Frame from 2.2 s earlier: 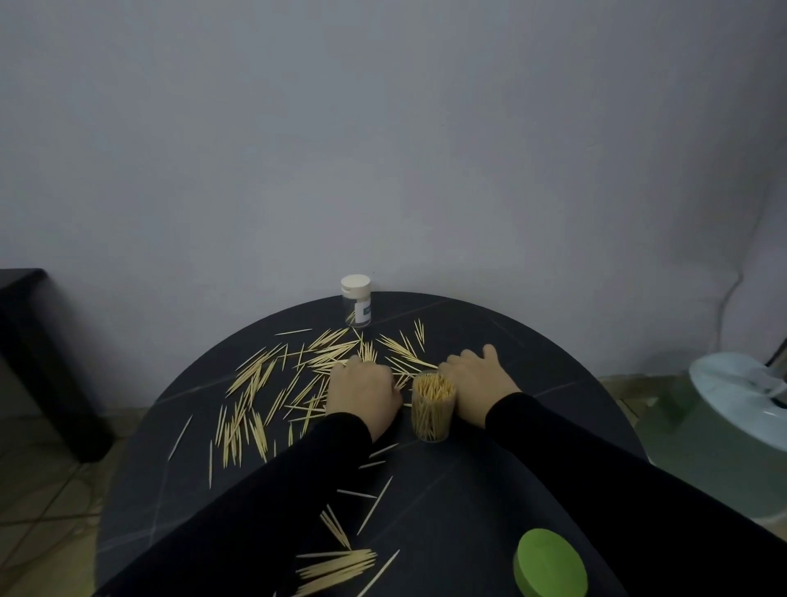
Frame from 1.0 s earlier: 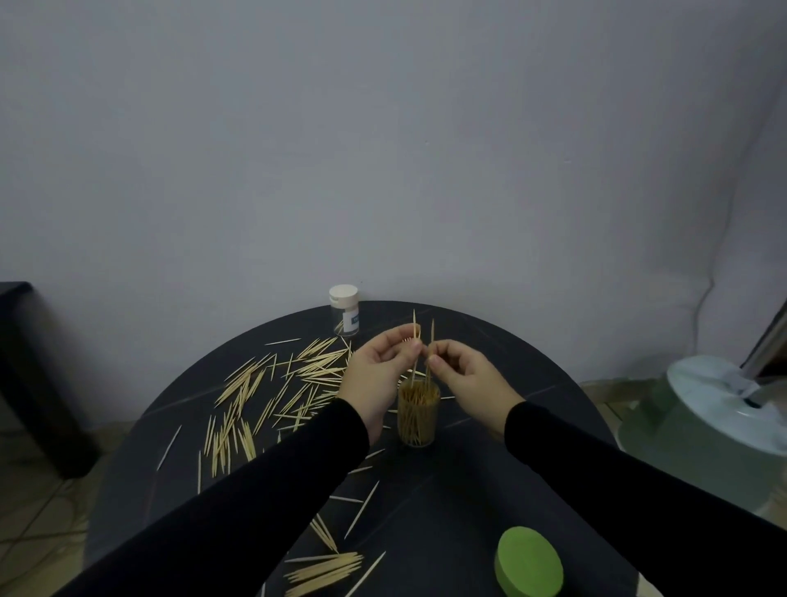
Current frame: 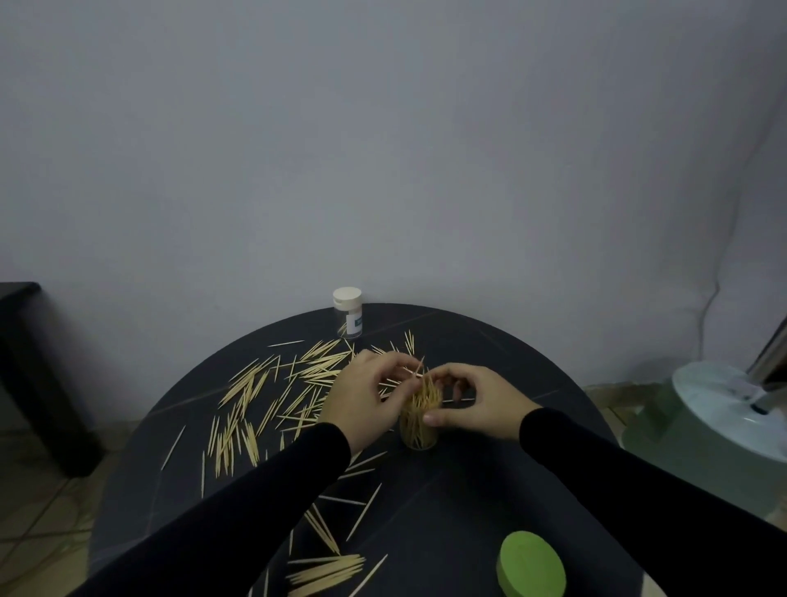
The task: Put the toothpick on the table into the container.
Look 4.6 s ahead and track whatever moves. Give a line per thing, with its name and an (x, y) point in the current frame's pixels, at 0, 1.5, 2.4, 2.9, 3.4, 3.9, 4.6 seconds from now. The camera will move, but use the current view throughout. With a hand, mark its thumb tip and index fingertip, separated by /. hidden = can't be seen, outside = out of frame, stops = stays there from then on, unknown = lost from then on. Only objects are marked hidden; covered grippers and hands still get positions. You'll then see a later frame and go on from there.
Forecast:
small bunch of toothpicks: (409, 342) (409, 342) (411, 344) (410, 346) (416, 376) (409, 381) (421, 373)
left hand: (419, 383)/(424, 365) (397, 361)/(414, 354) (387, 362)/(403, 335) (391, 354)/(405, 338) (396, 372)/(397, 361) (391, 381)/(390, 374) (387, 372)/(384, 369)
right hand: (419, 415)/(418, 378) (433, 415)/(420, 379) (408, 335)/(421, 337) (412, 338)/(412, 341) (416, 375)/(421, 370) (422, 378)/(420, 375) (430, 366)/(429, 367)

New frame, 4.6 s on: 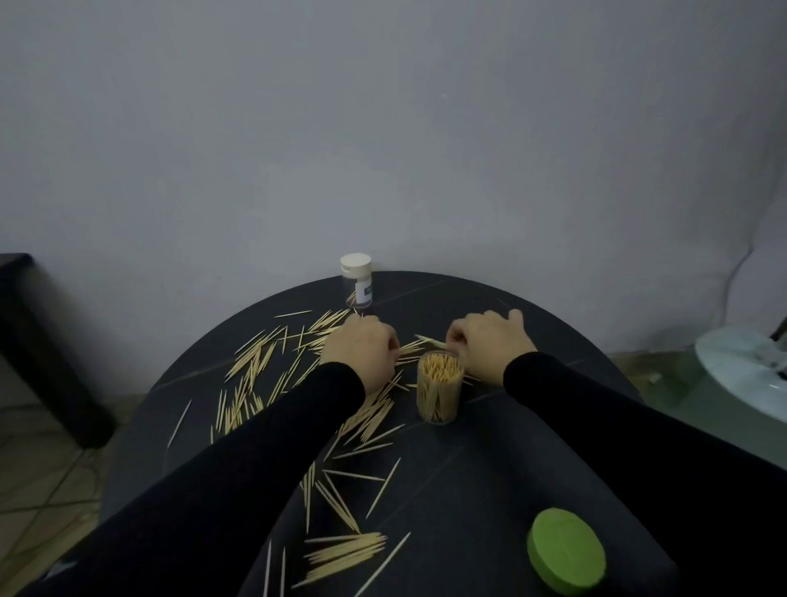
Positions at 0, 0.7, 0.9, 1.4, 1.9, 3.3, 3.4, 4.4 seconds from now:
small bunch of toothpicks: (437, 343) (454, 318) (449, 330) (451, 361) hidden hidden hidden hidden
small bunch of toothpicks: hidden (413, 310) (429, 335) (436, 365) hidden hidden hidden hidden
left hand: (401, 343)/(398, 340) (418, 322)/(425, 317) (434, 348)/(440, 342) (437, 345)/(440, 318) (472, 387)/(454, 324) (429, 348)/(440, 336) (415, 340)/(422, 323) (412, 360)/(411, 355)
right hand: (447, 336)/(446, 337) (450, 328)/(445, 326) (444, 343)/(441, 341) (444, 366)/(452, 352) (444, 379)/(439, 344) (452, 390)/(439, 342) (462, 377)/(447, 337) (446, 349)/(442, 351)

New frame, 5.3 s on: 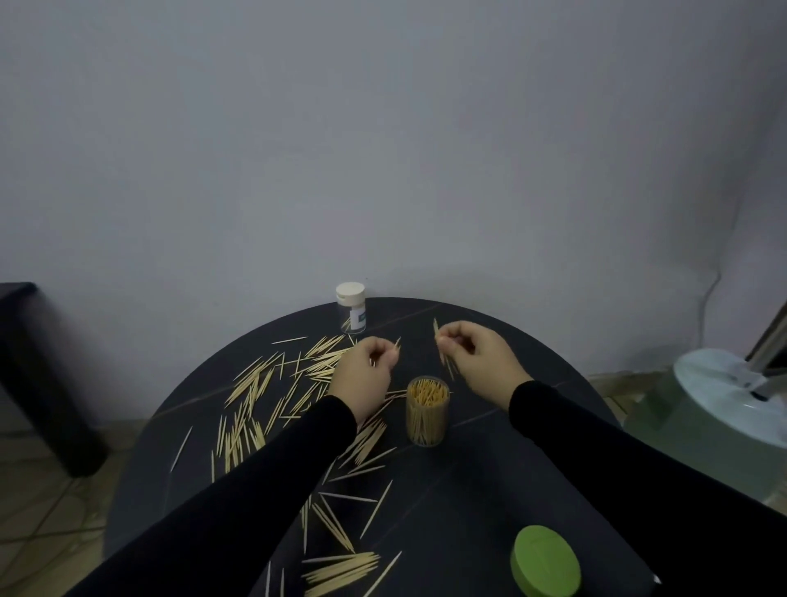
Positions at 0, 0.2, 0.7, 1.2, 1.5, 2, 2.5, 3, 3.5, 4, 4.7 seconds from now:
small bunch of toothpicks: (443, 347) (440, 335) (430, 370) (430, 383) hidden hidden hidden hidden hidden hidden hidden
small bunch of toothpicks: (395, 348) (400, 339) (418, 375) (420, 385) hidden hidden hidden hidden hidden hidden hidden
bunch of toothpicks: (342, 570) (342, 570) (342, 570) (342, 570) (342, 570) (342, 570) (342, 570) (342, 570) (342, 570) (331, 576) (330, 531)
left hand: (393, 349)/(399, 345) (395, 325)/(402, 318) (421, 367)/(423, 360) (411, 371)/(423, 362) (432, 394)/(447, 359) (419, 407)/(442, 369) (441, 406)/(445, 382) (432, 414)/(435, 363) (377, 443)/(377, 435) outside/(293, 594) outside
right hand: (437, 337)/(431, 336) (439, 323)/(432, 317) (431, 364)/(425, 361) (434, 375)/(431, 369) (438, 398)/(433, 371) (433, 408)/(425, 381) (432, 409)/(425, 380) (431, 411)/(427, 380) (378, 437)/(370, 414) outside/(327, 551) (326, 533)/(333, 517)

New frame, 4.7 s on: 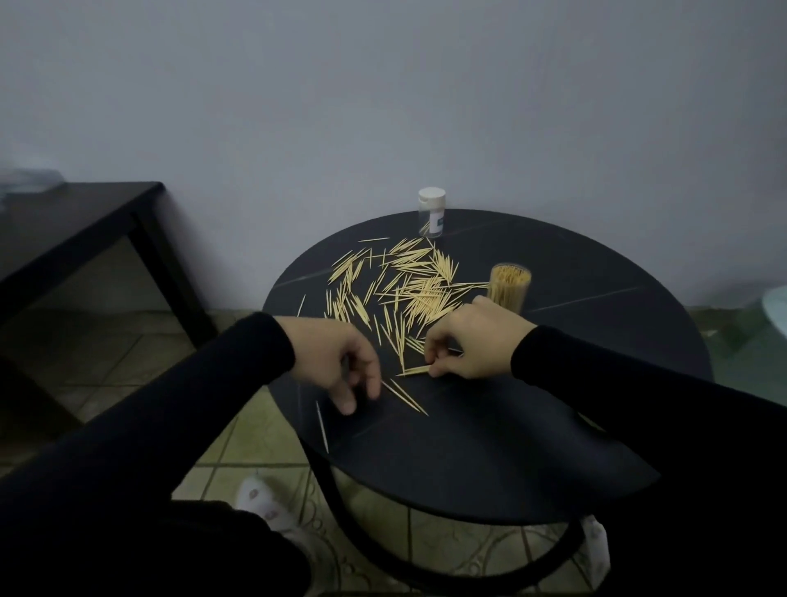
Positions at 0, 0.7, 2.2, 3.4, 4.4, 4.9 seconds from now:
bunch of toothpicks: (423, 369) (430, 362) (478, 260) (514, 274) hidden hidden
small bunch of toothpicks: (405, 396) (413, 398) hidden (513, 236) hidden hidden
left hand: (356, 412)/(378, 398) (405, 400)/(411, 395) (440, 311)/(430, 308) (510, 249)/(512, 221) (499, 265)/(514, 249) (446, 316)/(446, 305)
right hand: (422, 368)/(426, 361) (432, 358)/(437, 355) (471, 251)/(470, 251) (503, 289)/(501, 258) (501, 287)/(507, 258) (456, 328)/(447, 307)

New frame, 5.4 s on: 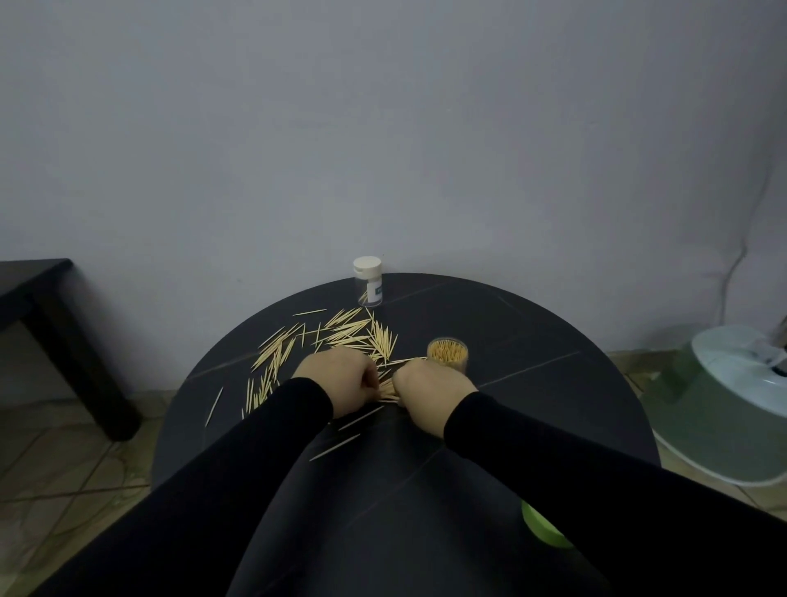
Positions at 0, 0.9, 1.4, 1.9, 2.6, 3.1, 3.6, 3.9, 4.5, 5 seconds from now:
small bunch of toothpicks: hidden (423, 311) (443, 330) (450, 344) hidden hidden hidden hidden hidden hidden
small bunch of toothpicks: hidden (386, 308) (432, 332) (444, 337) (451, 352) hidden hidden hidden hidden hidden
left hand: (379, 384)/(378, 382) (393, 314)/(391, 304) (439, 332)/(431, 303) (446, 331)/(445, 302) (450, 344)/(454, 331) (450, 360)/(449, 332) (439, 339)/(436, 308) (387, 385)/(391, 371) (379, 380)/(380, 378) (376, 351)/(375, 350)
right hand: (406, 389)/(403, 389) (426, 325)/(427, 325) (442, 338)/(442, 336) (444, 347)/(447, 341) (443, 367)/(447, 336) (443, 360)/(450, 334) (443, 362)/(463, 319) (399, 382)/(391, 363) (421, 389)/(418, 385) (412, 351)/(415, 346)

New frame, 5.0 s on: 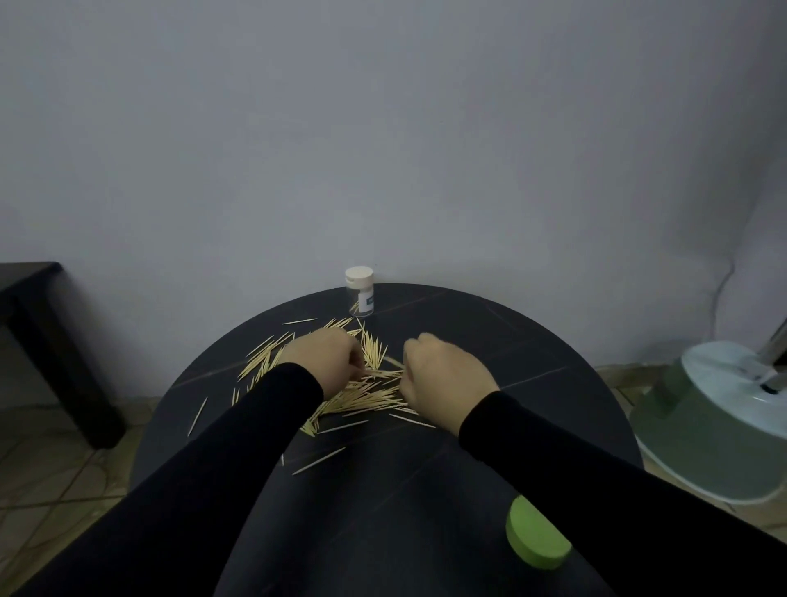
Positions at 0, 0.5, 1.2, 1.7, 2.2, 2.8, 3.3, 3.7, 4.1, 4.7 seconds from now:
small bunch of toothpicks: hidden (451, 335) (451, 352) hidden hidden hidden hidden hidden hidden hidden
small bunch of toothpicks: hidden (412, 313) (429, 331) (426, 342) hidden hidden hidden hidden hidden hidden
left hand: (365, 363)/(364, 361) (414, 323)/(416, 322) (429, 334)/(432, 332) (404, 334)/(400, 326) (433, 335)/(435, 323) (463, 370)/(474, 358) (436, 334)/(437, 320) (459, 353)/(464, 320) (448, 363)/(452, 330) (455, 375)/(450, 331)
right hand: (400, 363)/(403, 358) (450, 338)/(449, 334) (438, 372)/(443, 327) (432, 379)/(439, 345) (425, 379)/(435, 351) (441, 380)/(441, 365) (425, 380)/(434, 358) (434, 381)/(434, 352) (430, 378)/(433, 351) (438, 382)/(439, 352)

